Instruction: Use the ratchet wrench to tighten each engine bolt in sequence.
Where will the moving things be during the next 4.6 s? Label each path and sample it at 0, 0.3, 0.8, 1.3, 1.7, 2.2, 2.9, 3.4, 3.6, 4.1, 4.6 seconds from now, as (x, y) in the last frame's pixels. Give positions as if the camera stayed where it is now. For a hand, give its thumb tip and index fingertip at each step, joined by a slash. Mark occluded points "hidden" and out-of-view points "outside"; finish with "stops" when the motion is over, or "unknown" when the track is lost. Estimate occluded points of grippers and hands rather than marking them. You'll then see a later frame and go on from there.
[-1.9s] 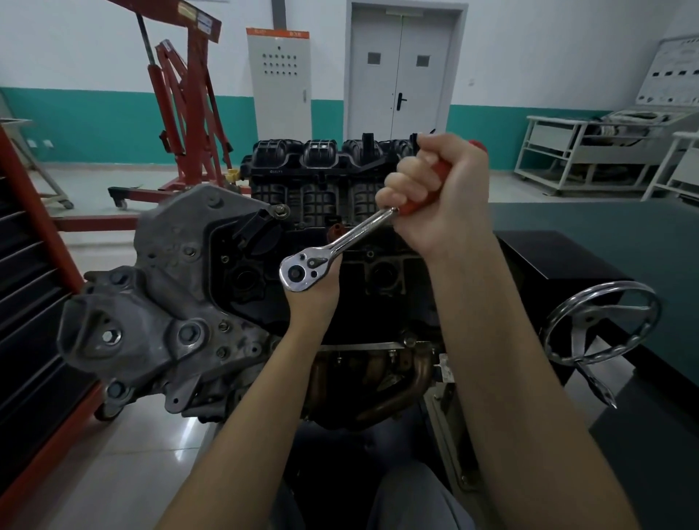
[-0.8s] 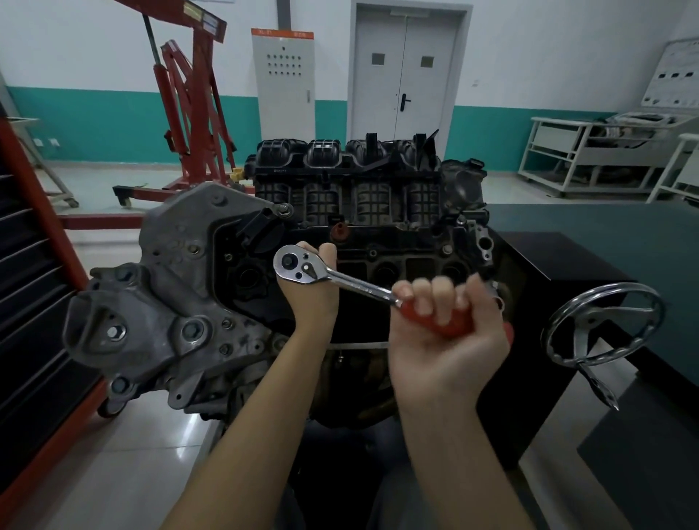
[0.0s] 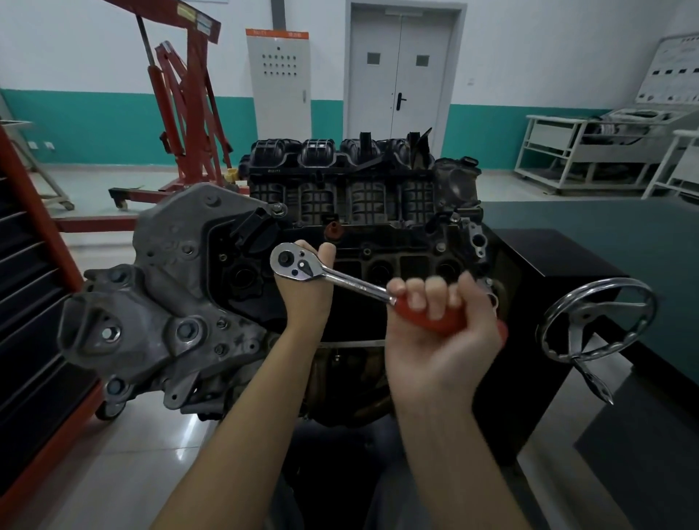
chrome ratchet wrench with red handle: (386, 295) (390, 255) (384, 286) (375, 207) (380, 295) (378, 267) (498, 209) (481, 249) (480, 262) (454, 205) (468, 286)
left hand: (329, 246)/(312, 267) (328, 250)/(310, 268) (325, 245)/(308, 265) (328, 247)/(331, 267) (328, 241)/(312, 260) (313, 238)/(309, 260) (408, 216)/(394, 233) (416, 237)/(415, 253) (417, 250)/(405, 270) (397, 255)/(395, 273) (395, 240)/(387, 266)
right hand: (449, 266)/(456, 305) (440, 206)/(458, 232) (445, 255)/(451, 290) (401, 142)/(426, 158) (441, 268)/(445, 303) (452, 223)/(466, 263) (606, 150)/(627, 188) (560, 207)/(569, 236) (567, 216)/(573, 251) (492, 126)/(523, 147) (553, 252)/(561, 289)

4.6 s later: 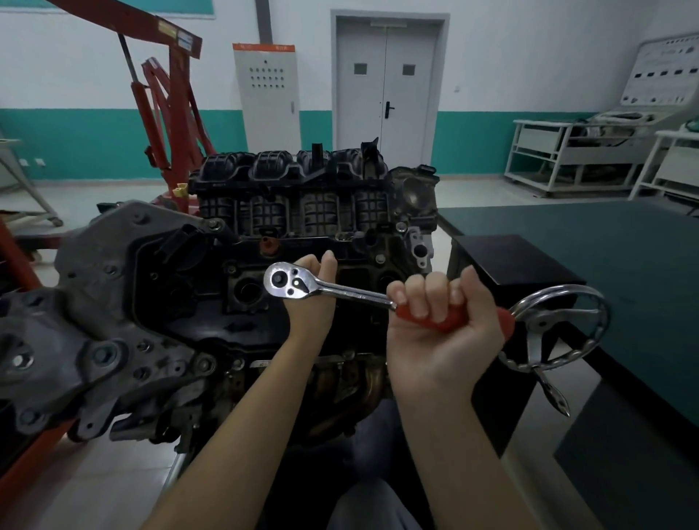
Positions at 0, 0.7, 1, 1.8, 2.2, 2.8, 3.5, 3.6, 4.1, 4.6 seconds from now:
chrome ratchet wrench with red handle: (387, 301) (387, 295) (383, 225) (383, 214) (387, 292) (394, 272) (396, 271) (395, 299) (390, 229) (387, 250)
left hand: (329, 253)/(315, 281) (334, 258)/(316, 284) (336, 266)/(329, 290) (343, 262)/(324, 283) (338, 246)/(317, 280) (340, 251)/(321, 276) (341, 254)/(322, 278) (350, 251)/(321, 280) (342, 261)/(330, 283) (333, 259)/(323, 280)
right hand: (454, 266)/(455, 306) (456, 262)/(456, 300) (417, 155)/(439, 177) (407, 142)/(432, 160) (452, 261)/(453, 303) (450, 231)/(459, 267) (448, 226)/(460, 260) (459, 276)/(460, 312) (420, 163)/(441, 187) (432, 196)/(450, 226)

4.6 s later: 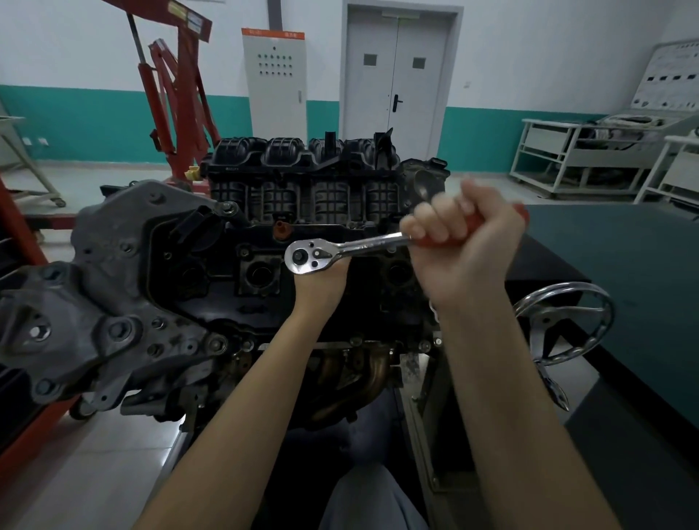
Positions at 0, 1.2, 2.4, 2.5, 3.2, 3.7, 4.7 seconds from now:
chrome ratchet wrench with red handle: (403, 238) (394, 290) (399, 210) (401, 229) (397, 210) (412, 259) (404, 214)
right hand: (453, 185)/(471, 215) (462, 268)/(459, 306) (429, 146)/(455, 167) (439, 168)/(460, 196) (428, 143)/(457, 164) (473, 217)/(488, 246) (441, 148)/(466, 170)

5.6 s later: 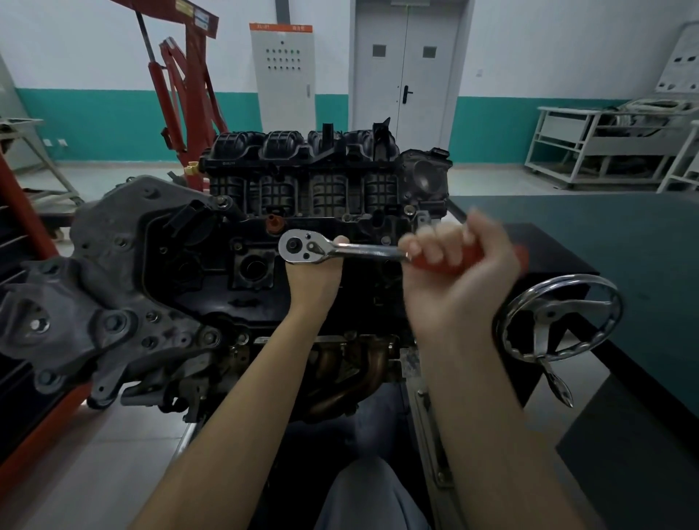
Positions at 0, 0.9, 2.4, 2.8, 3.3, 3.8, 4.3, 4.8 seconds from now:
chrome ratchet wrench with red handle: (401, 254) (395, 290) (406, 282) (399, 210) (409, 239) (400, 282) (403, 230) (397, 213)
right hand: (453, 212)/(466, 244) (456, 265)/(461, 304) (465, 252)/(474, 291) (430, 143)/(458, 164) (457, 192)/(478, 222) (458, 260)/(462, 298) (448, 180)/(471, 205) (433, 152)/(460, 173)

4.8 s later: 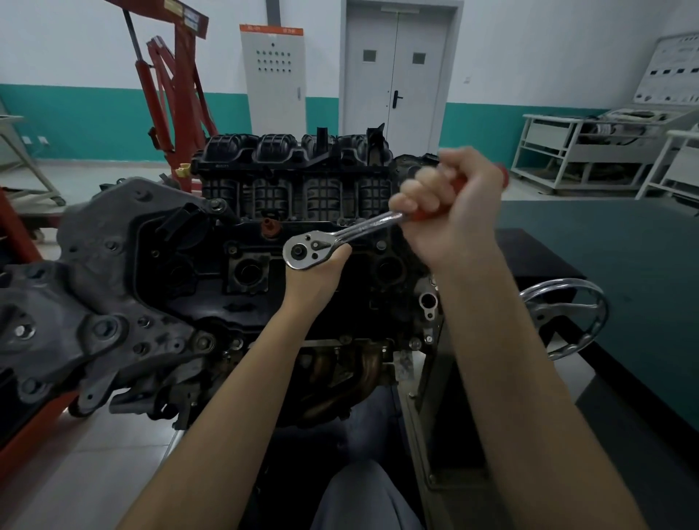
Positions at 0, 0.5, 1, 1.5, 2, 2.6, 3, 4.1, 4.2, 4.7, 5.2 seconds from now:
chrome ratchet wrench with red handle: (394, 219) (391, 283) (398, 240) (393, 211) (403, 260) (400, 289) (397, 214) (397, 284) (401, 255) (404, 281) (397, 214)
left hand: (343, 246)/(325, 261) (337, 249)/(318, 265) (338, 246)/(331, 258) (343, 244)/(327, 263) (338, 239)/(329, 262) (339, 244)/(324, 264) (345, 248)/(342, 271) (335, 246)/(319, 263) (335, 245)/(327, 262) (339, 248)/(320, 262) (342, 248)/(326, 262)
right hand: (431, 160)/(458, 181) (447, 252)/(459, 293) (444, 192)/(464, 219) (429, 150)/(459, 170) (458, 220)/(477, 255) (461, 268)/(468, 305) (434, 153)/(461, 175) (456, 257)/(466, 296) (454, 215)/(474, 246) (463, 255)/(474, 292) (429, 155)/(458, 175)

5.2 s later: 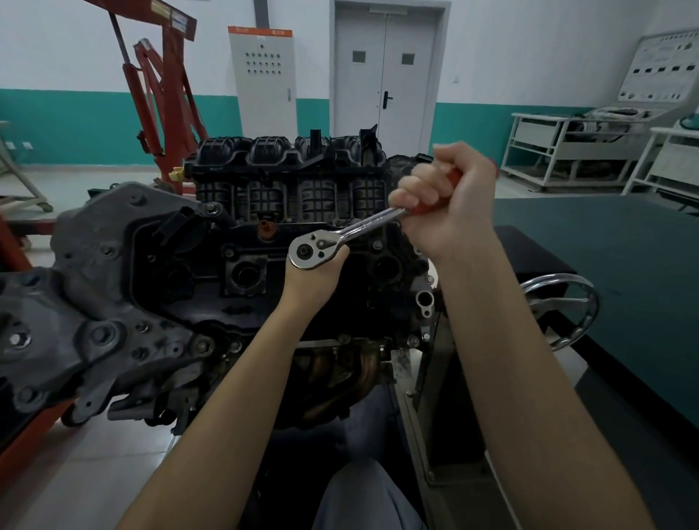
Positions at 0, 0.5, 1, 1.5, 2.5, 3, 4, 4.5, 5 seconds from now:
chrome ratchet wrench with red handle: (393, 213) (393, 235) (396, 286) (391, 219) (389, 285) (393, 219) (392, 221) (472, 196) (483, 246)
left hand: (339, 248)/(324, 262) (333, 246)/(324, 262) (330, 251)/(315, 266) (336, 251)/(330, 274) (334, 238)/(313, 268) (338, 250)/(330, 272) (332, 246)/(318, 264) (388, 226)/(380, 253) (421, 242)/(397, 259)
right hand: (424, 155)/(453, 174) (439, 183)/(464, 210) (453, 257)/(466, 295) (422, 155)/(449, 176) (445, 257)/(455, 296) (424, 154)/(454, 176) (432, 156)/(458, 181) (549, 111)/(593, 149) (546, 197)/(578, 234)

